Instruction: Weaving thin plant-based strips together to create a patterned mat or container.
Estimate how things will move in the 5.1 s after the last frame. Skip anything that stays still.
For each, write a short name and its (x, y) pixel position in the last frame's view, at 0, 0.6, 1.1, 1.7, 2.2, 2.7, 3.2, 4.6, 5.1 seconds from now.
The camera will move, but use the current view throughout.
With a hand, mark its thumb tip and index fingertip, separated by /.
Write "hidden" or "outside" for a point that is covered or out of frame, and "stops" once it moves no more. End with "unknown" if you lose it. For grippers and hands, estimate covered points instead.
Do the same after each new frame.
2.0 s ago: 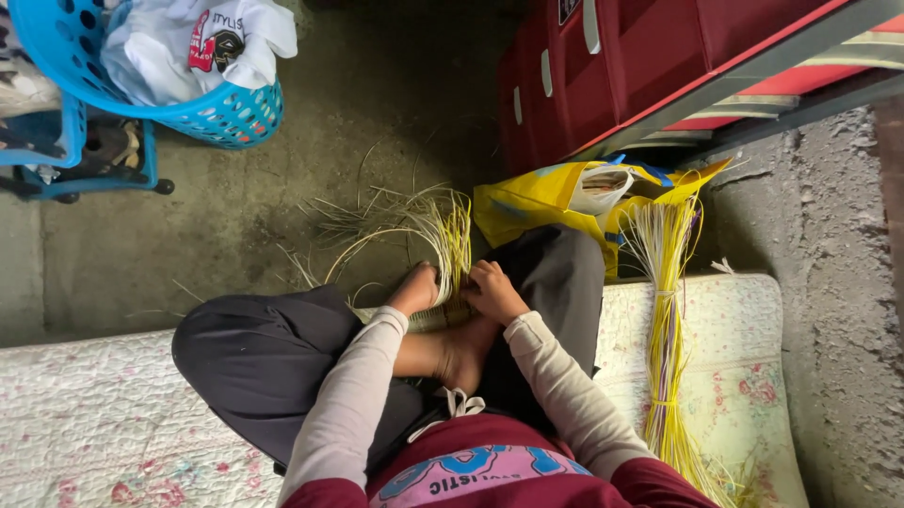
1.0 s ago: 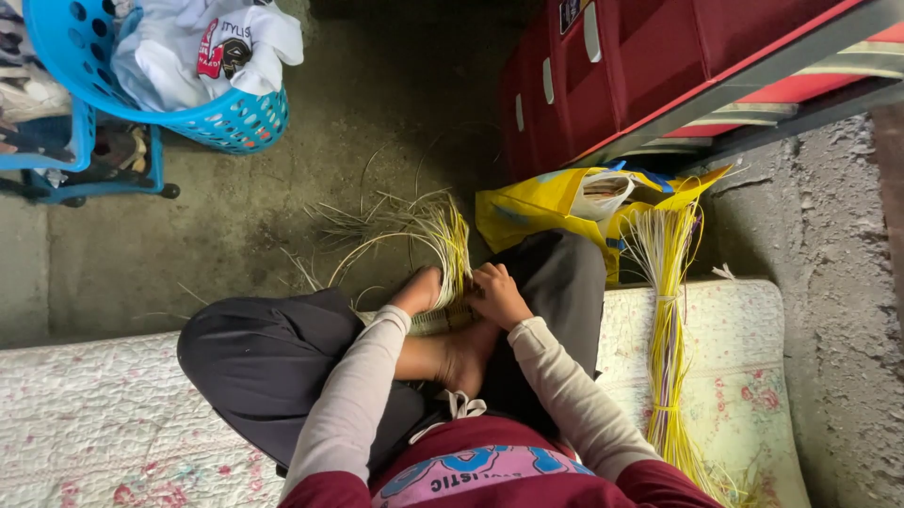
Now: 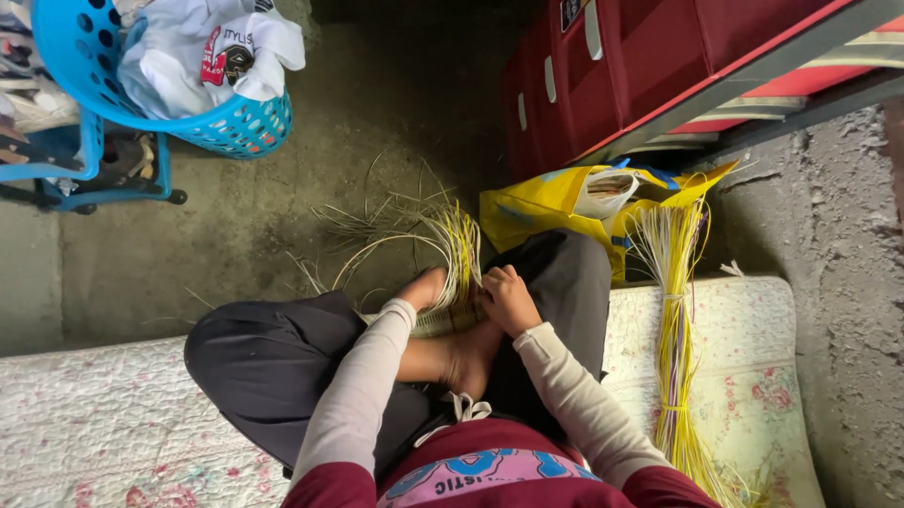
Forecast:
left hand: (448, 278)/(448, 278) (444, 292)/(444, 292) (443, 280)/(447, 288) (446, 276)/(449, 284) (449, 266)/(442, 278) (454, 265)/(452, 275) (429, 255)/(438, 268) (459, 276)/(457, 281) (452, 264)/(449, 267)
right hand: (477, 298)/(482, 289) (478, 293)/(483, 284) (481, 284)/(485, 279) (479, 290)/(485, 282) (486, 294)/(491, 288) (483, 285)/(487, 275) (483, 282)/(488, 278) (431, 325)/(467, 262) (455, 293)/(488, 246)

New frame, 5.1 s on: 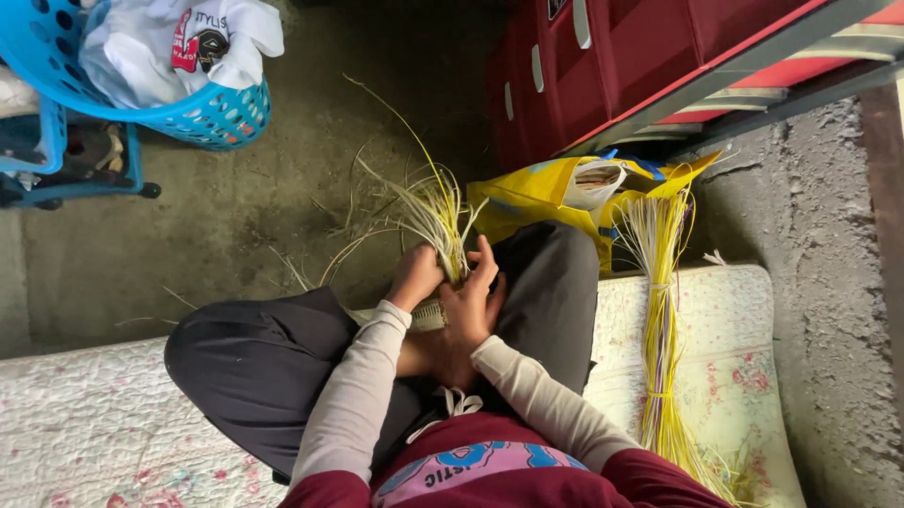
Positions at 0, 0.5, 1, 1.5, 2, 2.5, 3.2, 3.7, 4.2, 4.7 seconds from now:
partly woven mat with loose yellow and cream strips: (449, 271) (457, 269) (447, 275) (429, 277) (435, 281) (453, 288) (438, 296) stops
left hand: (440, 260)/(437, 263) (449, 262)/(444, 225) (444, 228)/(425, 197) (388, 195)/(381, 192) (350, 194)/(350, 194) (402, 200)/(365, 187) (482, 281)/(477, 279) (478, 282)/(475, 285) stops
right hand: (443, 289)/(477, 242) (445, 302)/(446, 281) (457, 328)/(456, 310) (472, 360)/(476, 354) (588, 353)/(591, 359) (582, 398)/(596, 381) (511, 268)/(510, 257) (467, 273)/(464, 271) (469, 273)/(470, 270) (465, 271)/(464, 267)

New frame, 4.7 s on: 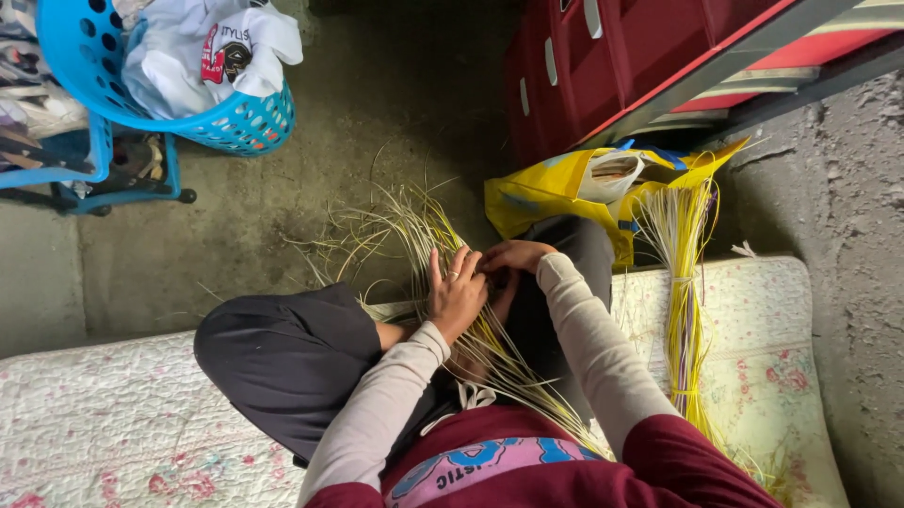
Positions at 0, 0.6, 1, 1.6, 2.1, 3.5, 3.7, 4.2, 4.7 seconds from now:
partly woven mat with loose yellow and cream strips: (451, 292) (450, 292) (449, 293) (449, 295) (454, 293) (469, 285) (468, 289) (455, 286) (469, 290)
single long cream weaving strip: hidden hidden hidden (557, 130) hidden hidden (516, 270) (461, 284) (462, 272)
left hand: (485, 282)/(480, 284) (486, 285)/(480, 281) (485, 286)/(482, 275) (488, 286)/(482, 285) (493, 291)/(490, 281) (494, 276)/(501, 257) (492, 272)/(498, 267) (501, 272)/(498, 277) (500, 259)/(492, 269)
right hand: (477, 270)/(476, 266) (481, 276)/(479, 269) (480, 272)/(479, 267) (595, 125)/(603, 125) (505, 261)/(507, 276) (504, 273)/(503, 263) (528, 258)/(525, 257) (470, 297)/(467, 291) (522, 268)/(519, 271)

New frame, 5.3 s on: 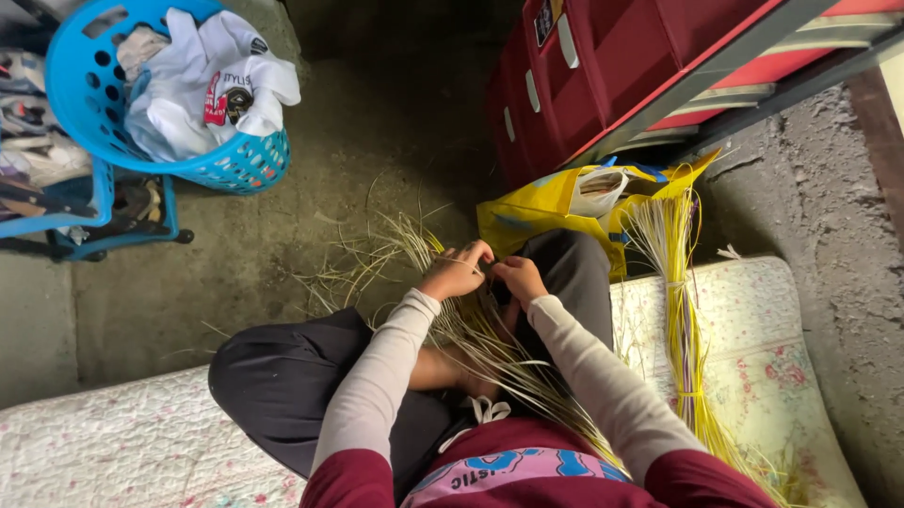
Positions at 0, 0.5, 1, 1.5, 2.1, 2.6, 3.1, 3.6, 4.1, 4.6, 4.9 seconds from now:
partly woven mat with loose yellow and cream strips: (463, 305) (464, 305) (468, 309) (461, 310) (465, 313) (464, 310) (461, 315) (460, 316) (461, 323) (443, 312) (443, 312)
single long cream weaving strip: (463, 264) (524, 264) (388, 412) (299, 408) (323, 387) (499, 266) (314, 391) (337, 361) (531, 252) (435, 316) (424, 305)
left hand: (480, 276)/(485, 263) (493, 255)/(495, 245) (491, 291)/(489, 292) (487, 279)/(475, 281) (490, 277)/(490, 261) (490, 273)/(485, 286) (479, 285)/(475, 286) (480, 280)/(487, 275) (487, 254)/(482, 267) (430, 321)/(428, 324) (414, 311)/(411, 316)
right hand: (490, 269)/(492, 270) (577, 220)/(574, 224) (418, 376)/(406, 367) (491, 278)/(490, 278) (491, 275)/(491, 273) (516, 244)/(510, 247) (496, 285)/(494, 286) (514, 253)/(514, 253) (579, 208)/(576, 209) (472, 274)/(472, 272) (476, 277)/(477, 274)

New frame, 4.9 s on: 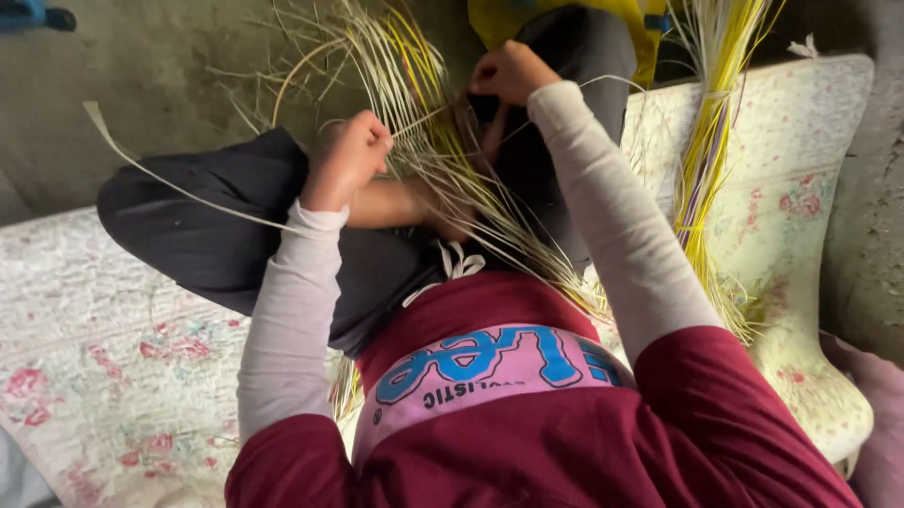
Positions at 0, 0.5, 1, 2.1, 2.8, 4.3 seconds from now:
left hand: (387, 140)/(385, 147) (372, 147)/(377, 157) (363, 145)/(366, 155) (333, 120)/(350, 126) (340, 129)/(348, 130) (325, 127)/(356, 114)
right hand: (471, 88)/(473, 83) (476, 108)/(476, 103) (478, 116)/(478, 108) (470, 96)/(473, 95) (470, 98)/(473, 97) (465, 91)/(464, 76)

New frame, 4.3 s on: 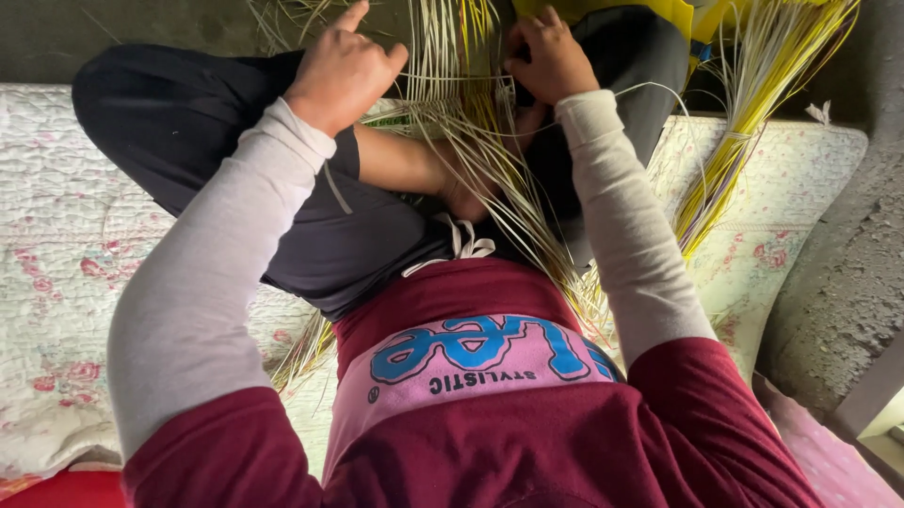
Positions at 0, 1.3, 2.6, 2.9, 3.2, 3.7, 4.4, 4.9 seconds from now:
partly woven mat with loose yellow and cream strips: (452, 99) (465, 101) (462, 97) (463, 107) (454, 112) (471, 113) stops
single long cream weaving strip: (424, 78) (397, 115) (381, 113) (399, 111) (411, 110) (433, 107) (454, 105) (488, 91)
left hand: (353, 59)/(389, 55) (367, 111)/(369, 126) (54, 116)/(30, 129) (250, 268)/(234, 281) (229, 277)/(203, 301) (412, 90)/(388, 71) (428, 102)/(411, 101) (415, 114)/(465, 77)
right hand: (505, 64)/(508, 48) (401, 78)/(410, 81) (405, 98)/(406, 97) (406, 110)/(408, 110) (404, 59)/(416, 77) (526, 57)/(523, 68) (523, 102)/(525, 97) (492, 168)/(497, 161)

